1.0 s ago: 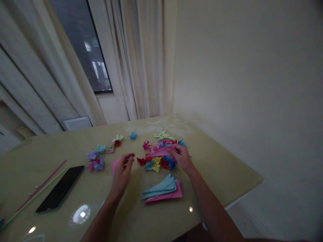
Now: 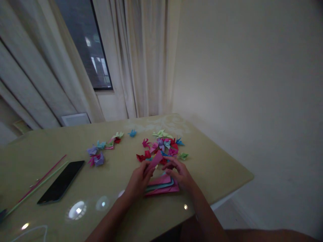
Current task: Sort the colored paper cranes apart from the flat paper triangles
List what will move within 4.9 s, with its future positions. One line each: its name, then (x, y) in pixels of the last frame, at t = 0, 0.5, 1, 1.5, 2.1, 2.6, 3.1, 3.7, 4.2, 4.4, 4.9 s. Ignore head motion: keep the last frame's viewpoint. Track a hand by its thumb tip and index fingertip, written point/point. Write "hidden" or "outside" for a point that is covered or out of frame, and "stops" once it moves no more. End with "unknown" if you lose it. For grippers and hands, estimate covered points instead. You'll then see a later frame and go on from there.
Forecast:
pink paper triangle: (155, 161) (164, 165) (157, 171) (156, 178) (159, 177) stops
lavender paper crane: (99, 159) (99, 159) (99, 156) (125, 154) (164, 163) (186, 143) (185, 145) stops
magenta paper crane: (93, 161) (93, 161) (93, 161) (93, 161) (93, 161) (100, 158) (129, 154) (155, 165) (159, 164) (159, 160) (161, 159)
left hand: (154, 168)/(154, 168) (148, 173)/(160, 164) (111, 157)/(105, 151) (128, 155)/(123, 144) (160, 177)/(165, 165) (106, 160)/(102, 158) (128, 156)/(125, 155) (150, 165)/(149, 166) (153, 165)/(151, 160) (128, 152)/(126, 148) (103, 150)/(97, 144)
right hand: (166, 170)/(163, 158) (166, 171)/(167, 155) (165, 174)/(163, 169) (163, 178)/(164, 178) (164, 171)/(163, 169) (189, 144)/(187, 144) (189, 147)/(188, 144) (157, 165)/(156, 165) (155, 168)/(152, 163) (158, 163)/(154, 160) (162, 159)/(164, 159)

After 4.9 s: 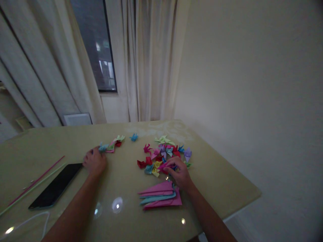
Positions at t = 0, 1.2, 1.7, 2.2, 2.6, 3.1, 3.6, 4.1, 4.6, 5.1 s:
pink paper triangle: (110, 151) (110, 151) (110, 151) (110, 151) (110, 151) (110, 151) (110, 151) (110, 151) (110, 151) (123, 155)
lavender paper crane: (92, 152) (121, 146) (143, 139) (145, 140) stops
small light green paper crane: (111, 147) (111, 147) (111, 147) (111, 147) (123, 152) (125, 154) (125, 150) (134, 149) (143, 150) (141, 163)
left hand: (103, 152)/(97, 146) (125, 146)/(124, 147) (140, 138)/(138, 132) (117, 151)/(115, 145) (126, 153)/(124, 149) (128, 153)/(127, 155) (127, 149)/(125, 151) (134, 147)/(132, 149) (126, 150)/(127, 148) (124, 153)/(125, 154)
right hand: (164, 166)/(165, 166) (140, 146)/(142, 136) (142, 143)/(142, 140) (147, 144)/(143, 138) (148, 145)/(144, 143) (149, 144)/(146, 144) (147, 145)/(145, 143) (140, 144)/(140, 141) (147, 148)/(145, 149) (145, 167)/(143, 162)

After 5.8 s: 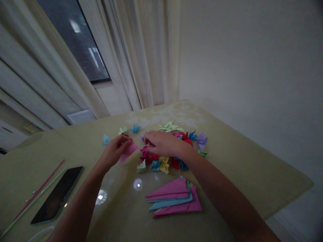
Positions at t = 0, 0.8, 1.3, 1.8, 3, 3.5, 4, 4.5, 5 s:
pink paper triangle: (128, 151) (154, 122) (156, 125) (165, 141) (168, 172) (168, 172) (170, 169) (169, 179) (165, 180)
light blue paper crane: (106, 140) (111, 145) (125, 152) (126, 144) (142, 146) (149, 147) (158, 127) (155, 129) (148, 136)
left hand: (132, 142)/(131, 144) (115, 147)/(113, 145) (131, 150)/(128, 146) (129, 142)/(126, 141) (141, 144)/(141, 140) (147, 147)/(147, 142) (168, 178)/(162, 174) (164, 187)/(157, 180) (126, 146)/(123, 141)
right hand: (146, 149)/(146, 146) (161, 121)/(155, 123) (163, 122)/(158, 119) (166, 134)/(163, 136) (150, 149)/(149, 143) (150, 147)/(150, 142) (161, 126)/(162, 126) (157, 126)/(159, 128) (152, 133)/(153, 133)

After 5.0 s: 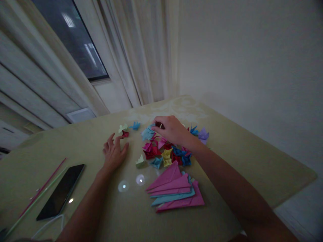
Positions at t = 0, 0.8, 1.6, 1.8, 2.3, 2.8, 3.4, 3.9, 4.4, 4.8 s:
light blue paper crane: (148, 132) (140, 148) (141, 147) (141, 147) (146, 137) (144, 141) stops
red paper crane: (125, 134) (124, 134) (145, 126) (148, 126) (153, 134) (154, 135) hidden hidden hidden hidden
pale green paper crane: (123, 128) (123, 128) (123, 128) (123, 128) (123, 128) (121, 127) (142, 132) (149, 130) (161, 127) (160, 128)
left hand: (127, 143)/(123, 138) (128, 140)/(125, 133) (147, 135)/(145, 134) (148, 134)/(143, 131) (148, 138)/(144, 137) (126, 138)/(125, 133) (139, 132)/(138, 131) (140, 128)/(136, 123) (135, 138)/(136, 130) (136, 130)/(137, 129)
right hand: (152, 129)/(153, 130) (147, 145)/(149, 147) (147, 128)/(146, 125) (148, 128)/(145, 122) (158, 137)/(159, 139) (154, 153)/(152, 154) (147, 128)/(150, 118) (155, 125)/(153, 125) (162, 130)/(161, 131) (154, 122)/(154, 123)

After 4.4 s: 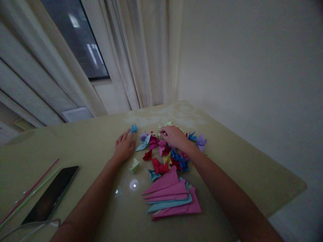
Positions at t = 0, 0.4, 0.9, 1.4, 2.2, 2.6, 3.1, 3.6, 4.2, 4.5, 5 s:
pink paper triangle: (165, 181) (165, 181) (165, 181) (165, 181) (165, 181) (165, 181) (165, 181) (165, 181) (176, 195) (177, 196) hidden
stack of pink and blue paper triangles: (173, 199) (173, 199) (173, 199) (173, 199) (173, 199) (173, 199) (173, 199) (177, 199) (180, 195) (179, 194) (163, 185)
blue paper crane: (134, 128) (138, 131) (134, 141) (134, 142) stops
left hand: (133, 141)/(135, 133) (135, 133)/(136, 132) (134, 138)/(135, 137) (123, 137)/(132, 143) (158, 173)/(155, 156) (163, 171)/(161, 152) (164, 172)/(163, 151) (173, 208)/(169, 175) (169, 199)/(176, 185) (163, 194)/(177, 182) (167, 192)/(169, 176)
right hand: (161, 135)/(160, 135) (154, 126)/(154, 127) (177, 106)/(175, 106) (204, 150)/(201, 147) (178, 155)/(179, 150) (171, 161)/(172, 149) (174, 157)/(170, 146) (179, 158)/(177, 146) (180, 156)/(179, 147) stops

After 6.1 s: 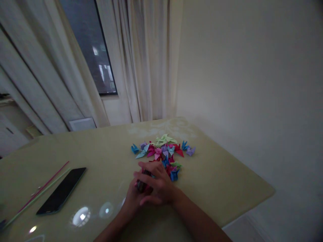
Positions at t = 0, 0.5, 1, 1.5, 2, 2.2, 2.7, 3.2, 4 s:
pink paper triangle: hidden hidden hidden (149, 173) (161, 156) (161, 157) (146, 185) hidden hidden
stack of pink and blue paper triangles: (143, 181) (149, 181) (147, 178) (144, 176) (130, 170) (129, 171) (139, 176) (148, 176) (144, 186)
left hand: (154, 184)/(150, 175) (154, 185)/(155, 178) (149, 181)/(149, 174) (145, 176)/(145, 172) (142, 166)/(142, 169) (140, 166)/(143, 167) (150, 174)/(158, 176) (156, 183)/(152, 172) (155, 185)/(152, 181)
right hand: (139, 204)/(137, 172) (144, 189)/(138, 183) (147, 186)/(150, 180) (160, 173)/(158, 174) (172, 155)/(173, 158) (174, 155)/(173, 157) (158, 166)/(160, 168) (152, 181)/(155, 164) (143, 208)/(143, 173)

